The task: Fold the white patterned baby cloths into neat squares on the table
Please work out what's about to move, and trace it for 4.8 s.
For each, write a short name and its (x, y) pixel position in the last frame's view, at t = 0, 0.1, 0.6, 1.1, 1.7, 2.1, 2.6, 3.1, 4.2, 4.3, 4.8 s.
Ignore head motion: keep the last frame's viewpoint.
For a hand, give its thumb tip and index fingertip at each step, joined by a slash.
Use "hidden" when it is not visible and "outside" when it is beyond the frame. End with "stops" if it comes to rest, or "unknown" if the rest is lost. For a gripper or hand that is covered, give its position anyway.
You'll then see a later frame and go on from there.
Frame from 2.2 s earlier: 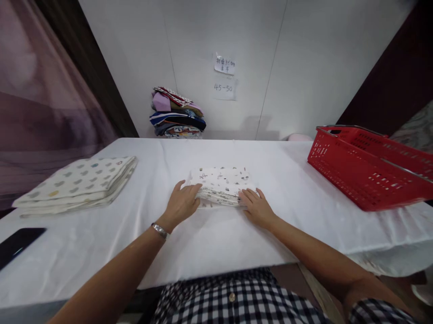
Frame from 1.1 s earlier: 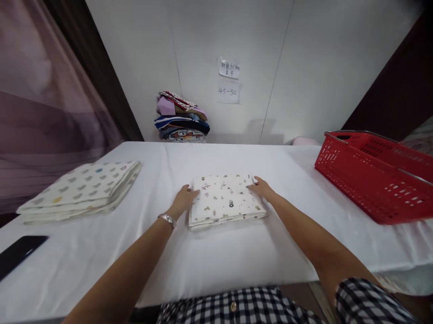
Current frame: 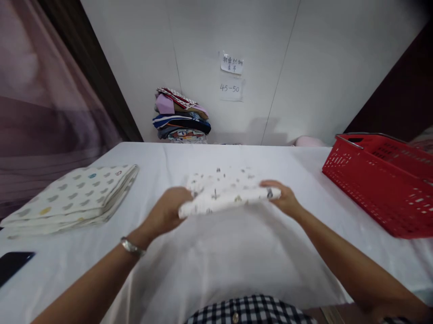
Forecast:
white cloth with small animal and leaf print: (225, 189) (223, 210) stops
left hand: (191, 210)/(194, 205) (189, 230)/(196, 226) (188, 214)/(193, 211) (198, 190)/(198, 188) (198, 184)/(197, 186) (198, 184)/(197, 185) (197, 182)/(196, 185) (206, 183)/(202, 185) (221, 195)/(219, 183) stops
right hand: (266, 198)/(263, 186) (264, 223)/(257, 213) (253, 216)/(245, 211) (240, 204)/(236, 196) (243, 191)/(241, 185) (246, 181)/(246, 181) (247, 178)/(247, 181) (239, 183)/(237, 182) (225, 195)/(223, 184) (224, 197)/(222, 186) (234, 188)/(237, 178)

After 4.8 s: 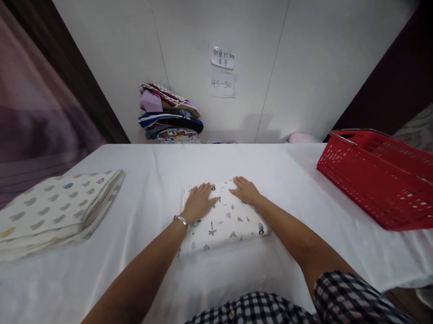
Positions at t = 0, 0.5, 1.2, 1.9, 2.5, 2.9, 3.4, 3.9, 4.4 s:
white cloth with small animal and leaf print: (221, 214) (221, 214) (222, 215) (237, 212) (239, 211) (235, 209) (232, 201) stops
left hand: (216, 198)/(213, 186) (197, 191)/(196, 184) (187, 214)/(181, 210) (215, 227)/(214, 215) (206, 213)/(208, 204) (198, 199)/(198, 199) (203, 220)/(200, 215) (220, 225)/(220, 212) (215, 227)/(216, 217)
right hand: (231, 190)/(233, 179) (232, 190)/(233, 179) (259, 226)/(257, 211) (228, 266)/(222, 241) (228, 281)/(219, 254) (226, 278)/(219, 253) (268, 232)/(254, 227) (246, 238)/(239, 221) (248, 243)/(241, 226)

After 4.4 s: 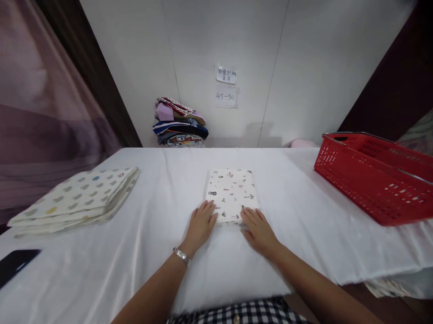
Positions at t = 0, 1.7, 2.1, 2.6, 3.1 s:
white cloth with small animal and leaf print: (231, 194) (233, 195) (237, 198) (237, 203) (239, 206)
left hand: (215, 214)/(217, 206) (214, 188)/(211, 192) (217, 186)/(222, 195) (218, 190)/(222, 197) (220, 201)/(221, 204)
right hand: (245, 229)/(239, 214) (251, 193)/(250, 189) (253, 192)/(250, 188) (255, 195)/(252, 191) (255, 197)/(253, 194)

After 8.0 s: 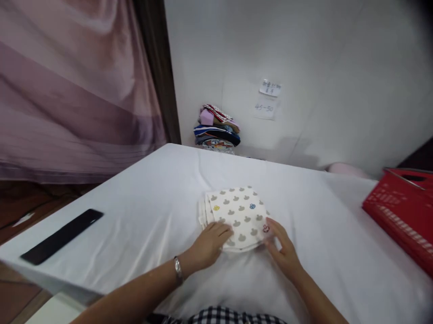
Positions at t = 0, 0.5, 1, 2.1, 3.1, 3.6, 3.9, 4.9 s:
cream cloth with mushroom print: (234, 216) (241, 217) (259, 215) (263, 208) (258, 185) (259, 193) (259, 193) (281, 196)
left hand: (215, 242)/(233, 230) (211, 246)/(214, 224) (215, 247)/(216, 228) (223, 224)/(223, 221) (217, 147)/(212, 150) (207, 212)/(202, 208) (215, 222)/(211, 221) (235, 246)/(239, 230)
right hand: (267, 244)/(266, 224) (248, 242)/(240, 233) (303, 208)/(300, 207) (326, 215)/(326, 217) (303, 154)/(302, 151) (282, 232)/(279, 220) (260, 248)/(252, 234) (383, 205)/(377, 196)

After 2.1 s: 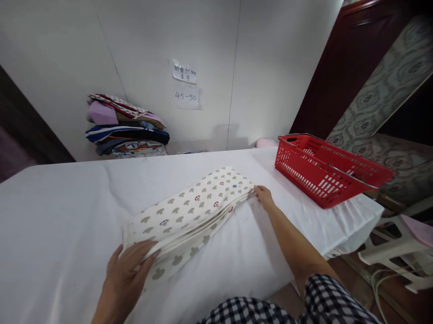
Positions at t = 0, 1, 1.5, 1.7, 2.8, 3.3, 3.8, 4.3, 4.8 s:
cream cloth with mushroom print: (193, 212) (177, 191) (183, 198) (183, 198) (220, 185) (212, 186) (200, 221) stops
left hand: (152, 253)/(155, 247) (115, 158)/(112, 162) (128, 248)/(123, 245) (143, 255)/(140, 254) (180, 264)/(181, 243) outside/(15, 246) (51, 261)/(64, 253) (147, 235)/(148, 224) (147, 236)/(147, 225)
right hand: (254, 186)/(255, 188) (224, 142)/(224, 139) (223, 220)/(219, 210) (204, 249)/(194, 240) (281, 166)/(277, 160) (299, 174)/(297, 168) (286, 184)/(286, 180) (212, 173)/(209, 171) (208, 168)/(208, 170)

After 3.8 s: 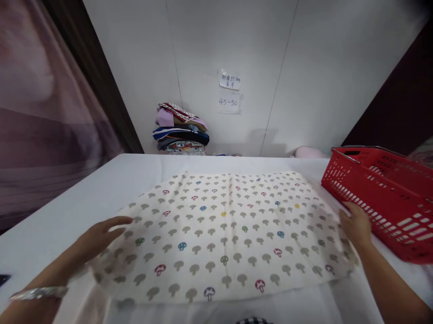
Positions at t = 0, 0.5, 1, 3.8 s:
left hand: (124, 227)/(132, 222) (184, 225)/(185, 215) (183, 226)/(185, 216) (128, 221)/(132, 214)
right hand: (339, 209)/(338, 202) (246, 178)/(243, 176) (242, 173)/(242, 175) (322, 234)/(319, 234)

